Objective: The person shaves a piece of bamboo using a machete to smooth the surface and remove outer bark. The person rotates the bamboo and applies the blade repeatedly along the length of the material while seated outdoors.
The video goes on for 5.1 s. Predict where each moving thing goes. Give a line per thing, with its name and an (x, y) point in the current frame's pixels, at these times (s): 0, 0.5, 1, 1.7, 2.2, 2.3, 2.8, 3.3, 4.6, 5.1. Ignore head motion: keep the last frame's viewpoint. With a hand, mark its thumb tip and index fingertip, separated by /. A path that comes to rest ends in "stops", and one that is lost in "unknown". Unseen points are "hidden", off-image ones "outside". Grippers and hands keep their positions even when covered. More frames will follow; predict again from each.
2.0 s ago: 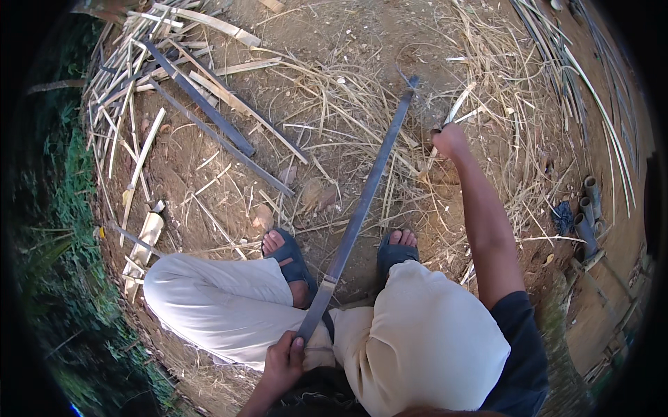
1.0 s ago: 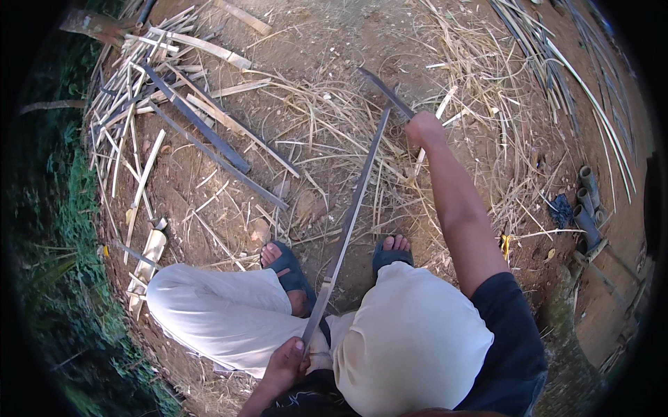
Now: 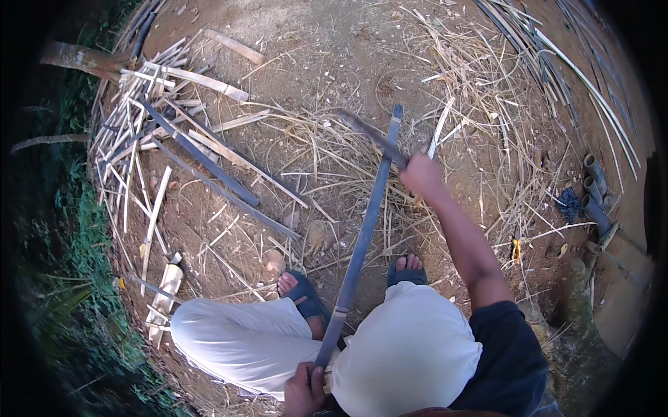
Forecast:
machete with wooden handle: (378, 141) (355, 316) (406, 183) (408, 130) (356, 295) (360, 291) (386, 218) (396, 141) (396, 193) (402, 227)
narrow dark-barked bamboo strip: (364, 238) (357, 244) (363, 255) (363, 252) (367, 245) (366, 245) (366, 251) (356, 243) (340, 248) (335, 201)
left hand: (313, 371)/(312, 371) (315, 368)/(313, 368) (327, 372)/(322, 363) (322, 371)/(317, 360) (323, 374)/(311, 352) (323, 374)/(312, 354) (319, 377)/(310, 356) (309, 373)/(298, 350) (296, 370)/(309, 380) (318, 320)/(333, 333)
right hand: (406, 172)/(413, 169) (400, 285)/(398, 277) (435, 215)/(441, 207) (430, 156)/(442, 156) (401, 278)/(403, 265) (407, 267)/(410, 256) (426, 217)/(432, 205) (421, 172)/(430, 172) (409, 227)/(417, 220) (418, 257)/(428, 250)

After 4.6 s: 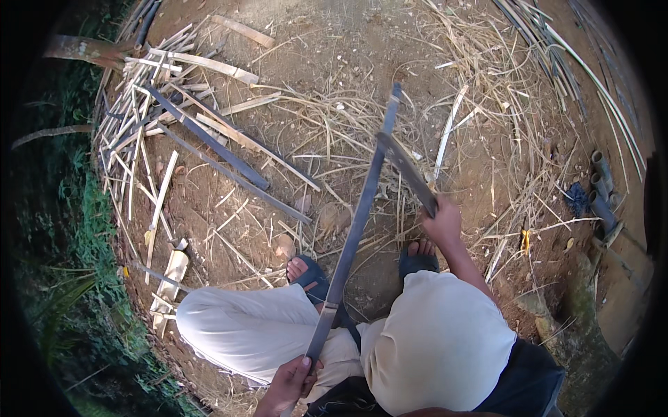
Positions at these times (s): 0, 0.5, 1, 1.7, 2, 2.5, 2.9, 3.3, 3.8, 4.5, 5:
machete with wooden handle: (411, 177) (415, 213) stops
narrow dark-barked bamboo strip: (356, 231) (355, 180) (375, 101) (343, 84) (319, 88) (486, 50) (547, 5) hidden hidden hidden hidden
left hand: (308, 357)/(321, 368) (334, 305)/(349, 318) (387, 192)/(406, 202) (341, 126)/(325, 109) (358, 165)/(353, 170) (336, 308)/(340, 305) (288, 308)/(281, 300) (165, 151)/(179, 155) (202, 154)/(211, 156) (234, 144)/(242, 146) (283, 146)/(282, 154)
right hand: (424, 212)/(432, 205) (430, 243)/(441, 237) (414, 233)/(389, 246) (419, 216)/(420, 238) (413, 229)/(415, 249) (519, 179)/(521, 192) (590, 94)/(591, 90) (565, 293)/(555, 293) (234, 346)/(237, 340) (259, 325)/(260, 326) (330, 334)/(330, 331)

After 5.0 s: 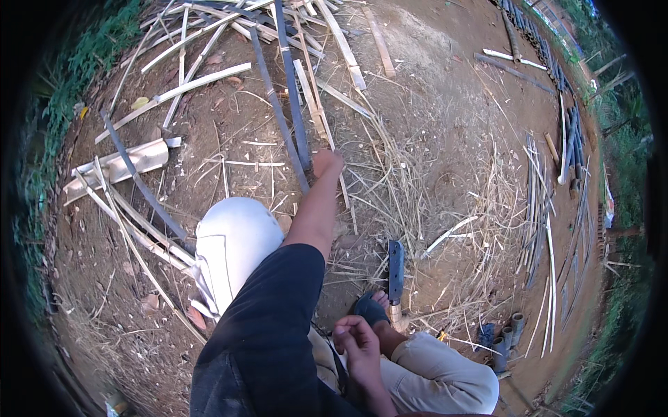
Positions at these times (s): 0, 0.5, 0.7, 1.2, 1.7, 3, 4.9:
wide bamboo strip with pale inner face: (323, 117) (324, 112) (328, 106) (360, 118) (407, 123) (487, 180) (490, 112)
left hand: (338, 150)/(328, 154) (335, 147)/(334, 150) (350, 134)/(350, 138) (373, 142)/(369, 150) (387, 225)/(376, 232) (476, 316)/(494, 75) unknown
right hand: (334, 329)/(334, 326) (306, 333)/(308, 325) (304, 335)/(305, 328) (304, 348)/(309, 336) (418, 411)/(433, 387) (478, 141)/(466, 140) outside/(292, 313)

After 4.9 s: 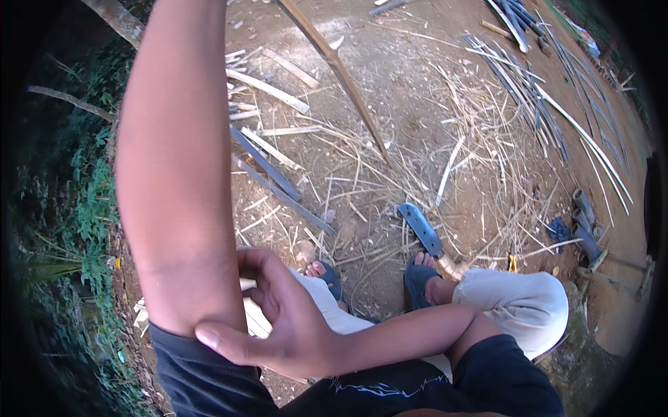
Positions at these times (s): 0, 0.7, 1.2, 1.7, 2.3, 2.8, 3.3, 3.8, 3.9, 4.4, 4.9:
machete with wooden handle: (426, 236) (426, 236) (426, 236) (417, 238) (441, 227) (405, 132) (280, 213) (324, 186) (282, 186) (363, 164) (408, 164)
wide bamboo strip with pale inner face: (336, 65) (315, 61) (293, 84) (286, 218) (295, 198) (248, 191) (240, 207) (212, 214) (181, 227) (145, 227) hidden
right hand: (205, 325)/(225, 260) (219, 316)/(214, 283) (372, 292)/(384, 275) (432, 266)/(440, 251) (459, 247)/(468, 218) (441, 186)/(439, 164) (324, 288)/(324, 236) (347, 262)/(354, 216) (341, 270)/(346, 223) (382, 242)/(387, 207) (421, 205)/(414, 206)

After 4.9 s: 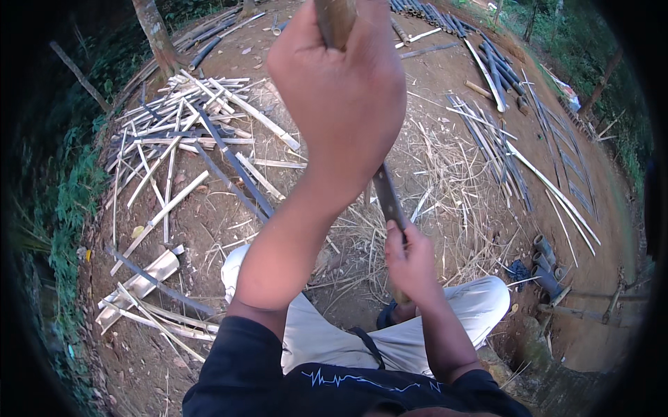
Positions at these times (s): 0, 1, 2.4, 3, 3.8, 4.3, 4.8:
machete with wooden handle: (387, 198) (342, 187) (311, 237) (368, 215) (375, 211) (366, 212) (377, 208)
wide bamboo strip with pale inner face: (336, 21) (315, 146) (300, 235) (300, 223) (295, 223) (281, 219) (285, 219)
left hand: outside/(377, 29) (166, 55)/(209, 126) (119, 314)/(167, 322) (96, 273)/(144, 294) (95, 232)/(137, 256) (98, 218)/(130, 248) (104, 210)/(133, 247)
right hand: (396, 227)/(390, 228) (360, 244)/(360, 218) (359, 274)/(352, 244) (381, 241)/(377, 224) (378, 242)/(381, 237) (380, 241)/(383, 236) (378, 235)/(381, 236)

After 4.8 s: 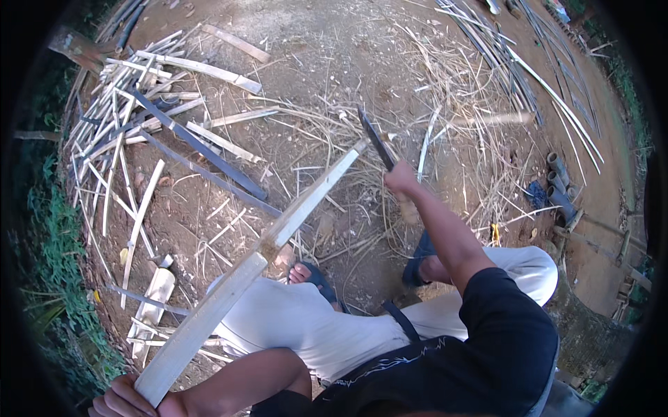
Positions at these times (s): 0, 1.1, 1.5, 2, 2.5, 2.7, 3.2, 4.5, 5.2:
machete with wooden handle: (379, 146) (302, 227) (354, 189) (384, 188) (388, 184) (285, 226) (321, 206) (351, 160) (372, 168)
wide bamboo strip with pale inner face: (263, 253) (240, 253) (254, 250) (239, 245) (237, 288) (232, 304) (259, 259) (251, 249) (242, 248)
right hand: (386, 179)/(389, 178) (358, 233)/(361, 222) (369, 217)/(374, 211) (399, 219)/(409, 220) (388, 228)/(401, 229) (344, 257)/(356, 241) (366, 228)/(372, 220) (385, 188)/(390, 185) (382, 198)/(391, 198)

